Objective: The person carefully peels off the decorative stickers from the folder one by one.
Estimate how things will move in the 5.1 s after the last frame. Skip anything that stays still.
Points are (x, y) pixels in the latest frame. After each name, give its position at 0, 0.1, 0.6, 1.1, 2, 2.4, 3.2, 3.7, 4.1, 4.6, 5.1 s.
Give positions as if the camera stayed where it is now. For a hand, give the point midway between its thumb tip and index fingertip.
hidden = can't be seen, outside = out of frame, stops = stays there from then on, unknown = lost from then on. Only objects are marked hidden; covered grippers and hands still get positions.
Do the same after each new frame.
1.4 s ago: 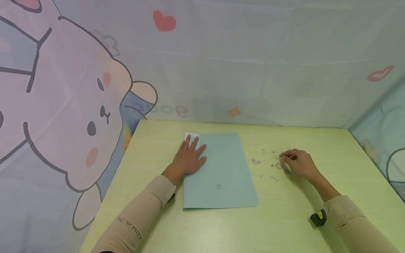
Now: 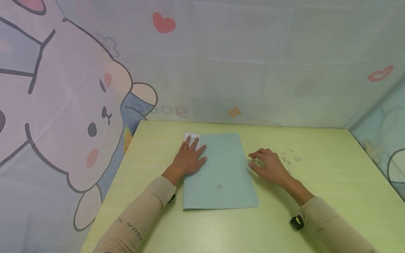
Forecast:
small round decorative sticker: (220, 187) (220, 187) (220, 187) (220, 187) (220, 187) (220, 187) (220, 187) (220, 187) (221, 185) (230, 178) (252, 165)
right hand: (244, 159) (241, 160) (228, 167) (219, 179) (217, 183) (217, 184) (218, 182) (218, 182) (220, 180) (227, 173) (248, 160)

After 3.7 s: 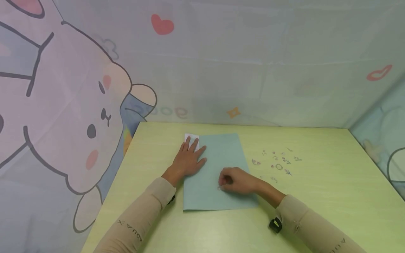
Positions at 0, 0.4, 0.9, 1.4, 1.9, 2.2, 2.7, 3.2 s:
small round decorative sticker: (220, 188) (221, 186) (230, 179) (252, 166) (271, 160) (289, 156) (300, 166) (300, 166)
right hand: (218, 183) (220, 181) (227, 174) (248, 161) (266, 156) (283, 152) (294, 161) unknown

